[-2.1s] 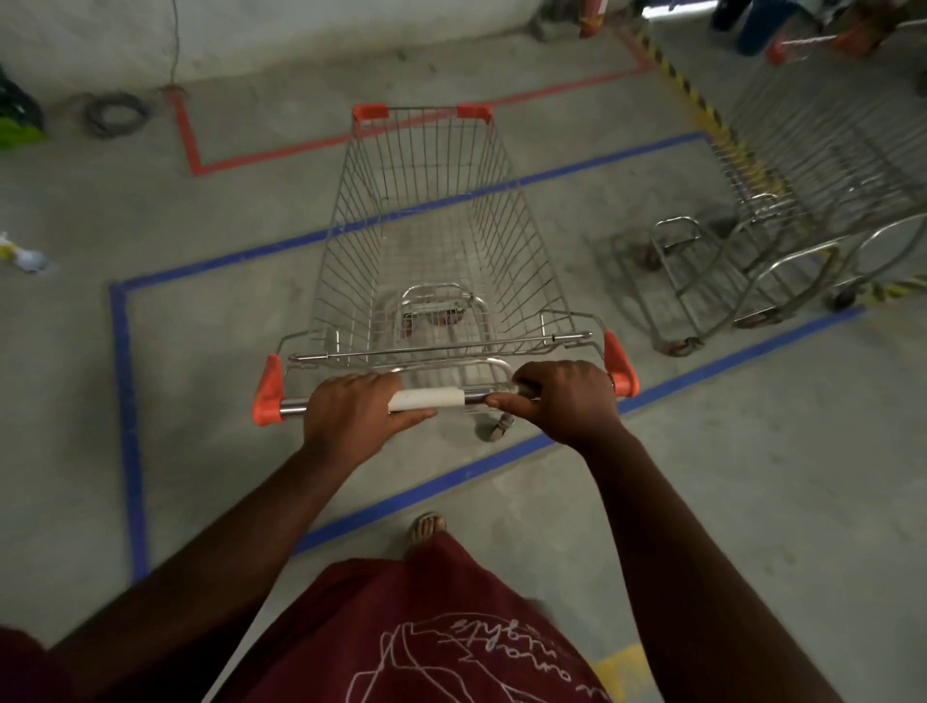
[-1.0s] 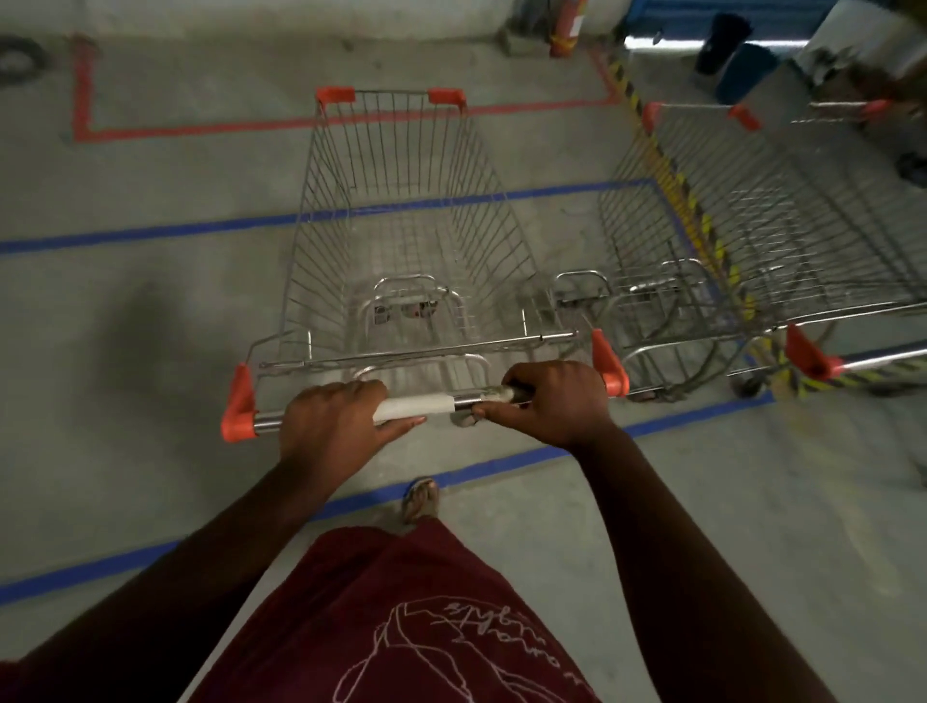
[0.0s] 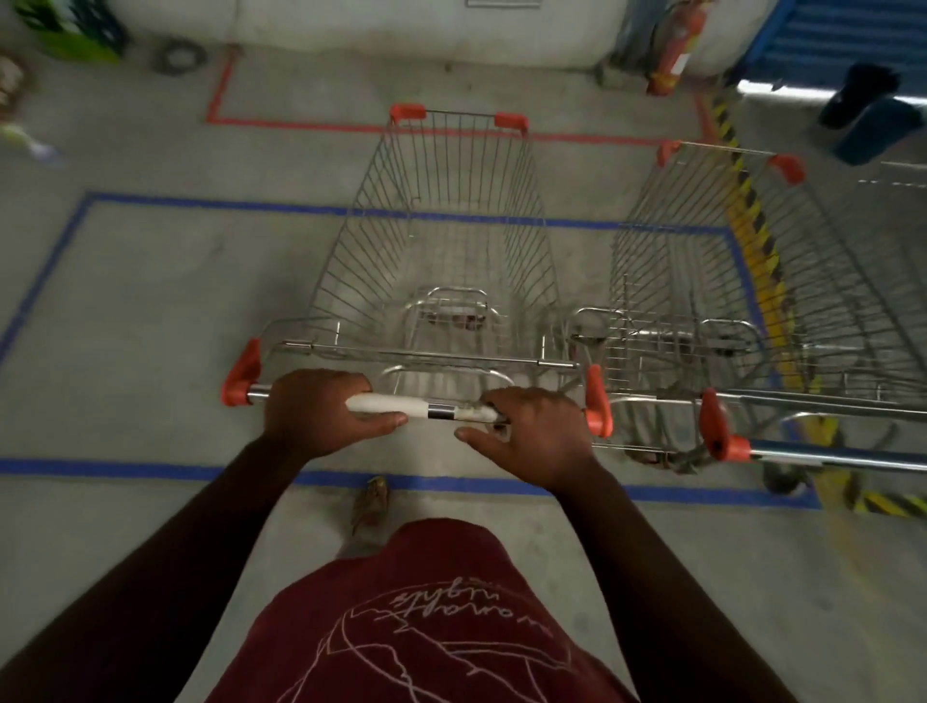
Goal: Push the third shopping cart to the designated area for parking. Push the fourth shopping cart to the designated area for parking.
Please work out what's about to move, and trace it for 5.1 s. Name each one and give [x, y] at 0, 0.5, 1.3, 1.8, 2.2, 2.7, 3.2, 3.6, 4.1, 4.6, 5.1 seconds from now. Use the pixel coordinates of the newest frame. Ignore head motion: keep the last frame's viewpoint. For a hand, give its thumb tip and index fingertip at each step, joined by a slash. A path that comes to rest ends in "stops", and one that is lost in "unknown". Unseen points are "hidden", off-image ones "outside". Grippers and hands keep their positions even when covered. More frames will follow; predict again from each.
wire shopping cart with two red front corners and white-taped handle: [446, 268] [467, 283] [487, 275] [487, 278] [476, 283] [477, 286] [454, 320] [454, 320] [454, 320] hidden hidden
left hand: [399, 415]/[355, 400] [430, 443]/[382, 429] [446, 402]/[403, 391] [463, 412]/[415, 401] [437, 433]/[391, 415] [436, 438]/[394, 425] [355, 426]/[358, 421] [41, 543]/[55, 539] outside outside outside
right hand: [463, 425]/[491, 410] [508, 444]/[520, 435] [532, 415]/[550, 398] [553, 422]/[570, 402] [526, 441]/[547, 422] [528, 445]/[546, 423] [461, 445]/[460, 427] [57, 533]/[54, 524] outside outside outside

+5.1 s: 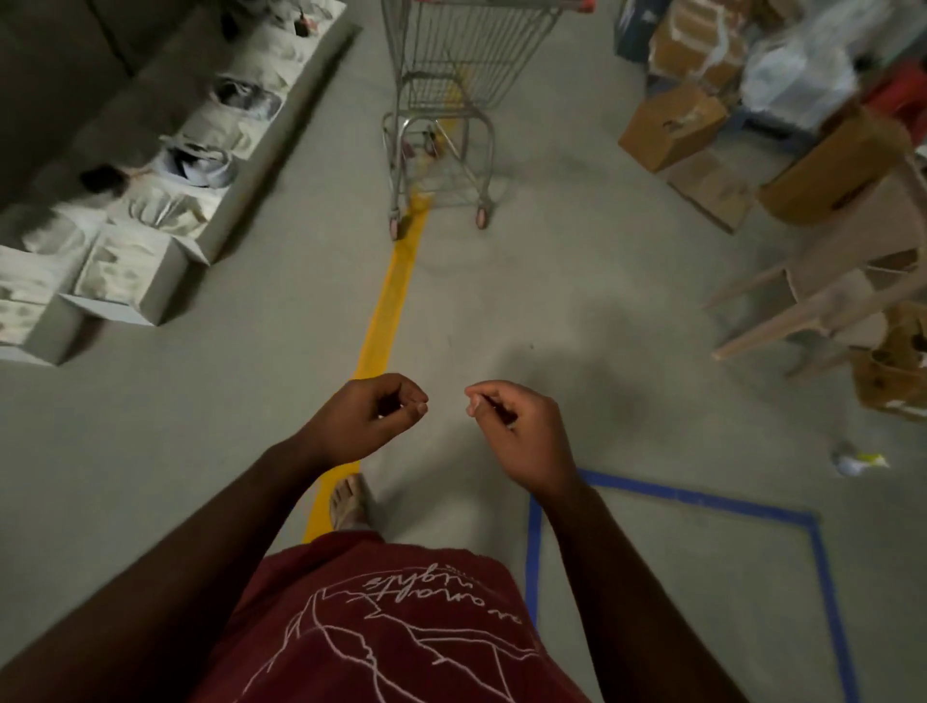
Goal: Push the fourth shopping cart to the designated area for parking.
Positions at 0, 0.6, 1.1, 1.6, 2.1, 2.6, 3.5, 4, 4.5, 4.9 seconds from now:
wire shopping cart with one red front corner: [452, 80] [452, 80] [452, 80] outside outside [507, 2] [527, 177] [589, 417] outside outside
left hand: [422, 407]/[420, 410] [425, 111]/[424, 117] outside outside outside/[441, 13] [437, 27]/[407, 42] [420, 172]/[400, 161] [461, 364]/[442, 335] [615, 645]/[579, 576] outside
right hand: [481, 395]/[470, 388] [459, 124]/[452, 121] [480, 3]/[474, 1] [509, 11]/outside [490, 22]/[494, 20] [446, 71]/[466, 87] [398, 267]/[403, 270] [420, 467]/[420, 498] outside outside

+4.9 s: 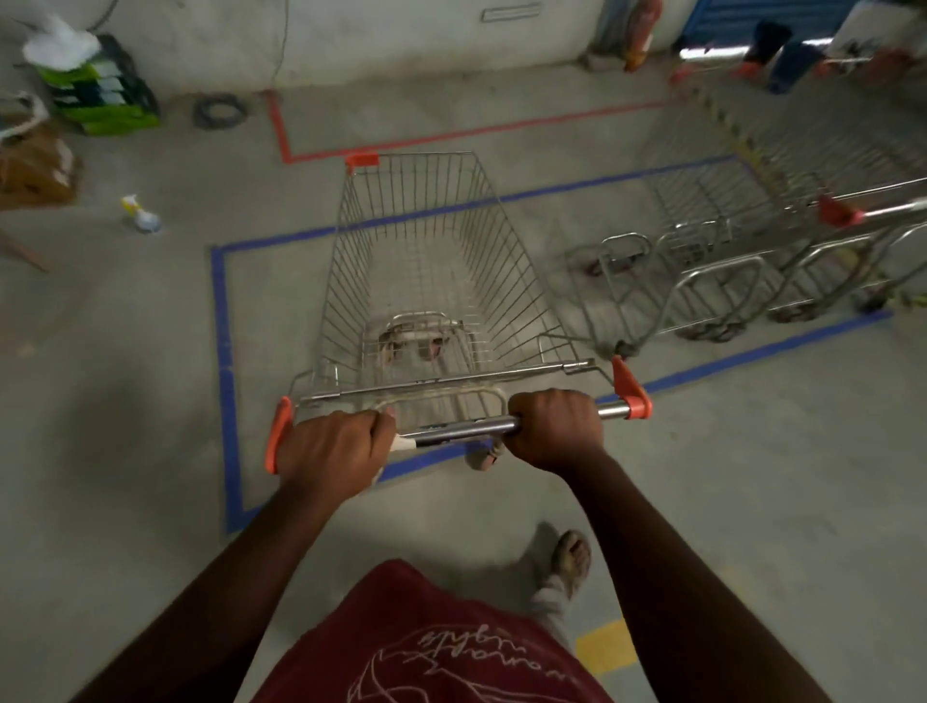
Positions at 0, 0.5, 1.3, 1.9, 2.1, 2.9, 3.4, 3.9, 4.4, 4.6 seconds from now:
wire shopping cart with two red front corners and white-taped handle: [724, 210] [724, 210] [724, 210] [724, 210] [724, 210] [724, 210] [895, 118] [882, 121] [882, 127] [898, 120]
wire shopping cart with one red front corner: [427, 290] [635, 187] [678, 108] [746, 95] [759, 93] [812, 98] [825, 105] [806, 105] [884, 109] [897, 108]
left hand: [385, 411]/[363, 437] [564, 293]/[541, 320] [611, 213]/[600, 236] [703, 207]/[679, 225] [744, 209]/[714, 206] [758, 225]/[721, 227] [831, 216]/[802, 177] [828, 217]/[794, 182] [852, 221]/[820, 185] [867, 220]/[827, 188]
right hand: [507, 432]/[527, 422] [648, 303]/[661, 299] [690, 234]/[707, 226] [740, 216]/[729, 207] [752, 211]/[744, 203] [816, 206]/[804, 185] [843, 232]/[848, 213] [835, 225]/[843, 224] [839, 236]/[842, 224] [880, 211]/[842, 204]

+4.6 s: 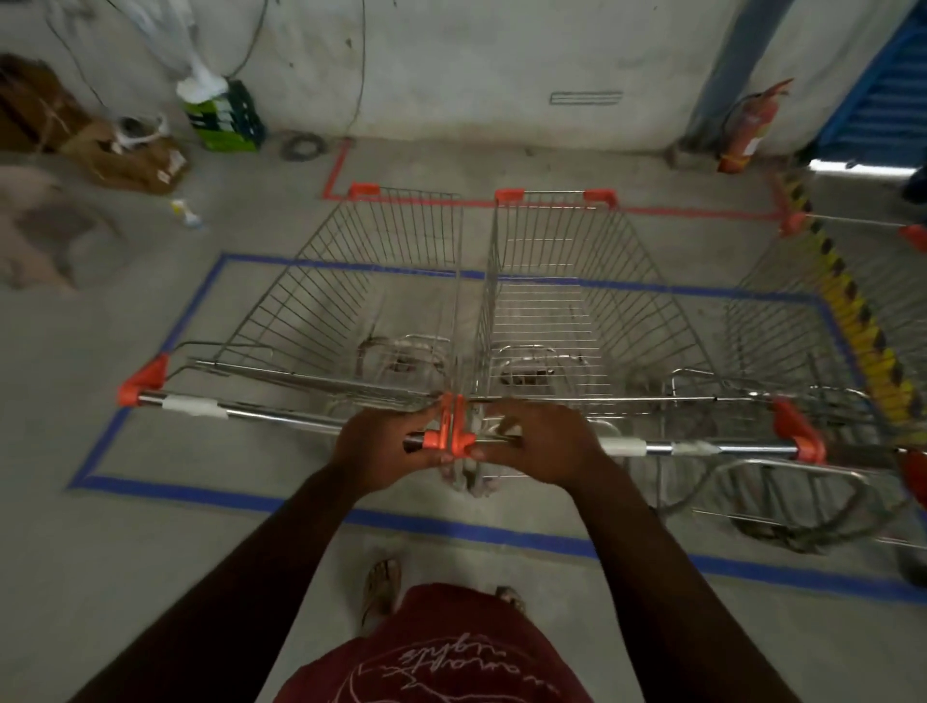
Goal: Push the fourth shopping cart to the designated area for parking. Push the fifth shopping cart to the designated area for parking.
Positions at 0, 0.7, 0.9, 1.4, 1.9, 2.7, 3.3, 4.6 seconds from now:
wire shopping cart with two red front corners and white-taped handle: [582, 330] [584, 337] [583, 337] [571, 333] [564, 324] [563, 327] [549, 321] [560, 364]
wire shopping cart with one red front corner: [369, 319] [347, 313] [345, 309] [331, 294] [332, 290] [324, 293] [315, 291] [398, 377]
left hand: [449, 454]/[443, 389] [444, 455]/[436, 386] [441, 454]/[435, 385] [421, 430]/[417, 371] [419, 432]/[415, 372] [421, 430]/[416, 369] [405, 427]/[404, 375] [574, 498]/[592, 466]
right hand: [474, 449]/[489, 418] [482, 448]/[523, 444] [476, 445]/[521, 450] [457, 431]/[506, 433] [455, 429]/[502, 431] [456, 425]/[504, 431] [444, 422]/[492, 428] [623, 496]/[627, 490]

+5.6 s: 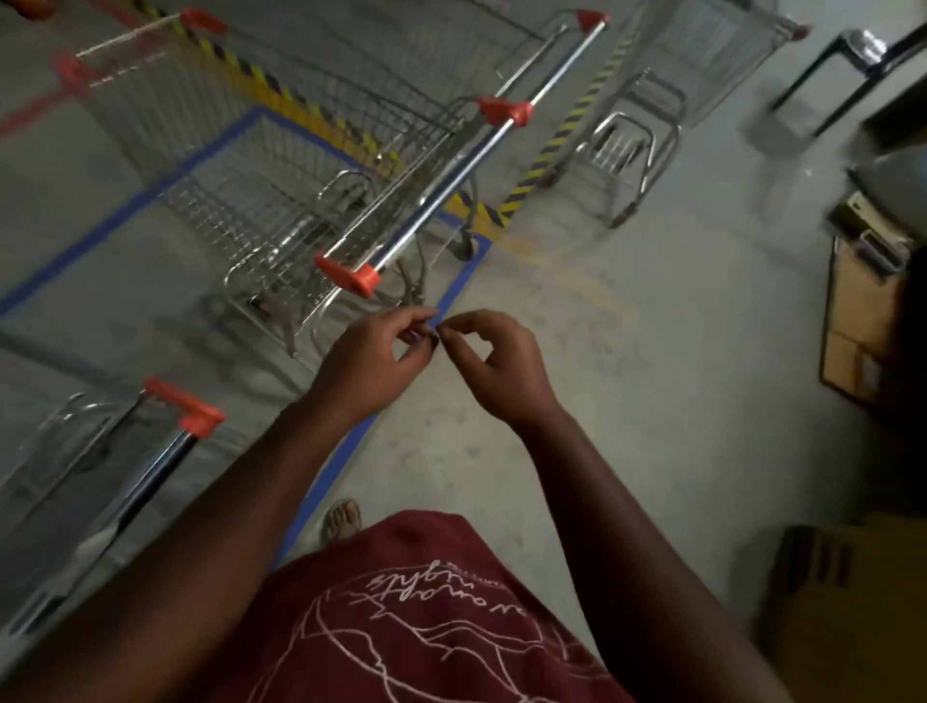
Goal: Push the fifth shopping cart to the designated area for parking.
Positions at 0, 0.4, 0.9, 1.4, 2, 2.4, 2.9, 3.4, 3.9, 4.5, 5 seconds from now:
wire shopping cart with two red front corners and chrome handle: [678, 87] [678, 87] [678, 87] [678, 87] [678, 87] [665, 69] [670, 73] [666, 83] [685, 129] [688, 183] [669, 227]
left hand: [429, 341]/[436, 311] [569, 282]/[574, 262] [693, 167]/[695, 158] [723, 53]/[725, 51] outside outside outside [753, 13]/[729, 27] [790, 74]/[762, 89] [837, 174]/[804, 186] [904, 270]/[856, 288]
right hand: [450, 331]/[446, 329] [617, 272]/[610, 275] [737, 169]/[731, 176] [752, 53]/[746, 58] outside outside/[747, 7] outside/[767, 12] [790, 21]/[801, 44] [833, 89]/[842, 111] [892, 192]/[884, 209] outside

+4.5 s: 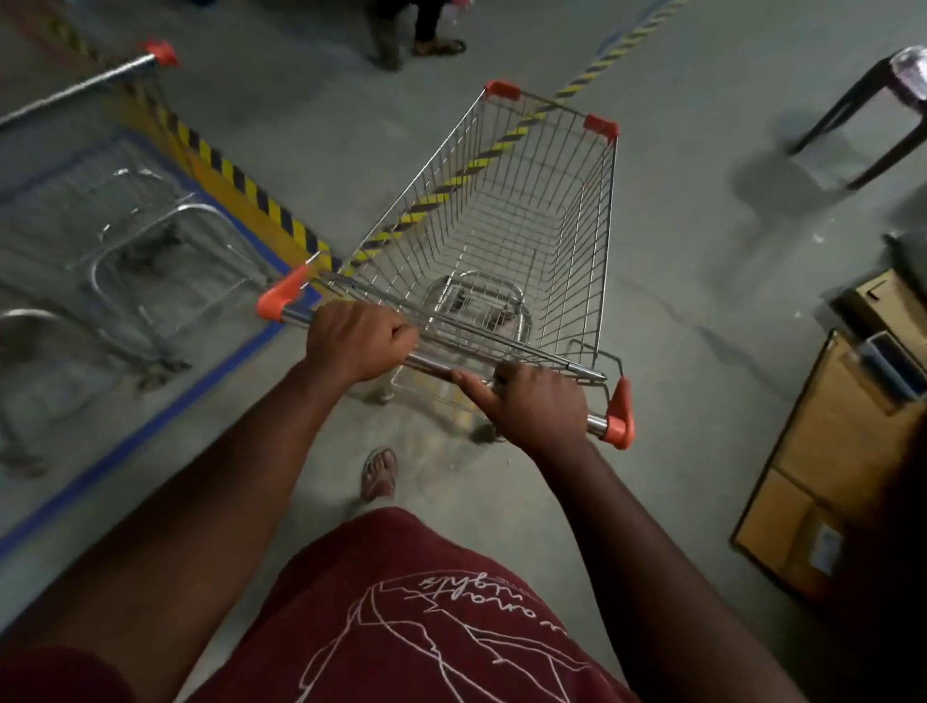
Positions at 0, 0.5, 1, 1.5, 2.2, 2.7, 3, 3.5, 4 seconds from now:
wire shopping cart with two red front corners and chrome handle: [500, 261] [438, 419] [236, 660] outside outside hidden hidden hidden hidden
left hand: [407, 327]/[384, 332] [358, 561]/[330, 554] outside outside outside outside outside unknown
right hand: [456, 381]/[507, 394] [436, 617]/[497, 579] outside outside outside outside outside unknown

